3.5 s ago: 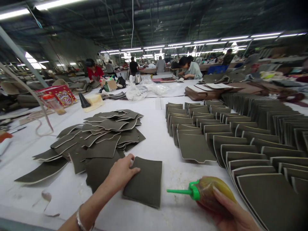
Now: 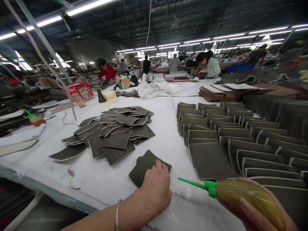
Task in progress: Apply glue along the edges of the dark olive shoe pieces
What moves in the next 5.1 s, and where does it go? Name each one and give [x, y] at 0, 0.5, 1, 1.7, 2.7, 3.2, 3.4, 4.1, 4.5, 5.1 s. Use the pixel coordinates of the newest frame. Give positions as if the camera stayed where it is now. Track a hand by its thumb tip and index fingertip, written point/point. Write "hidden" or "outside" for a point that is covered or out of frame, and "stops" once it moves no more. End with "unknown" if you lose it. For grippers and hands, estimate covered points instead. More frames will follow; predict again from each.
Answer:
glue bottle with green nozzle: hidden [211, 188] [199, 181] [203, 182] [195, 199] [199, 197] [199, 201] [199, 199] [199, 193] [196, 195]
left hand: [163, 188]/[163, 175] [157, 177]/[161, 175] [158, 179]/[161, 176] [158, 178]/[163, 174] [156, 179]/[164, 171] [156, 178]/[165, 169] [156, 178]/[164, 169] [157, 178]/[164, 169] [157, 178]/[165, 167] [157, 178]/[166, 166]

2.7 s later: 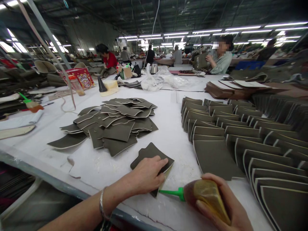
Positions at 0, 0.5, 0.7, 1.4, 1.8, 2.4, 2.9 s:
glue bottle with green nozzle: [205, 198] [208, 196] [208, 199] [207, 198] [208, 192] [205, 193] [211, 184]
right hand: [202, 190]/[206, 176] [202, 195]/[206, 180] [202, 198]/[206, 181] [204, 194]/[208, 178] [203, 190]/[208, 175] [202, 188]/[207, 175] [206, 179]/[212, 168]

